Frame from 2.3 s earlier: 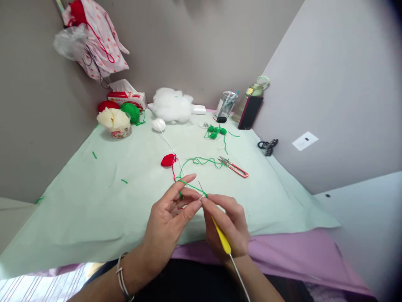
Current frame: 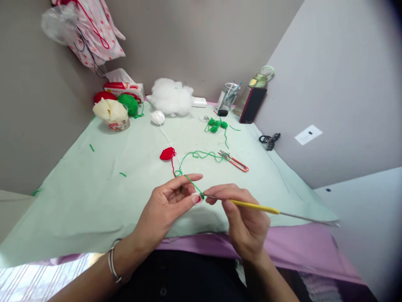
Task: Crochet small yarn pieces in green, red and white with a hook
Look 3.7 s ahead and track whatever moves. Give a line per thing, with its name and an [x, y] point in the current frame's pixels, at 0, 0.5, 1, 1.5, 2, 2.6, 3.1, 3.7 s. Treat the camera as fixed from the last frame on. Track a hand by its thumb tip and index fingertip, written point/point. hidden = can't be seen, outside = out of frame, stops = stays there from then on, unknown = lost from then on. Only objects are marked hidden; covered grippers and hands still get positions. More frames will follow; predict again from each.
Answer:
yellow-handled crochet hook: [256, 207] [255, 198] [256, 194] [241, 198] [242, 196] [240, 192] [241, 191] [241, 183]
right hand: [223, 200]/[213, 198] [224, 194]/[215, 193] [225, 191]/[218, 189] [213, 190]/[208, 188] [219, 192]/[213, 190] [215, 189]/[209, 188] [218, 187]/[212, 187] [224, 183]/[216, 186]

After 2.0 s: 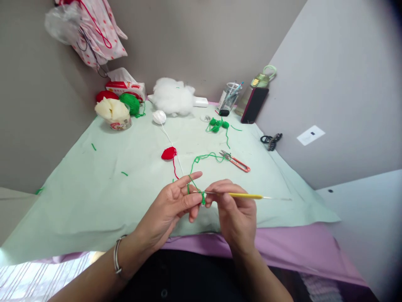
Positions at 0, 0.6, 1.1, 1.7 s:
yellow-handled crochet hook: [245, 196] [244, 192] [244, 192] [244, 184]
right hand: [222, 192]/[216, 190] [218, 189]/[212, 188] [221, 188]/[215, 187] [227, 183]/[219, 186]

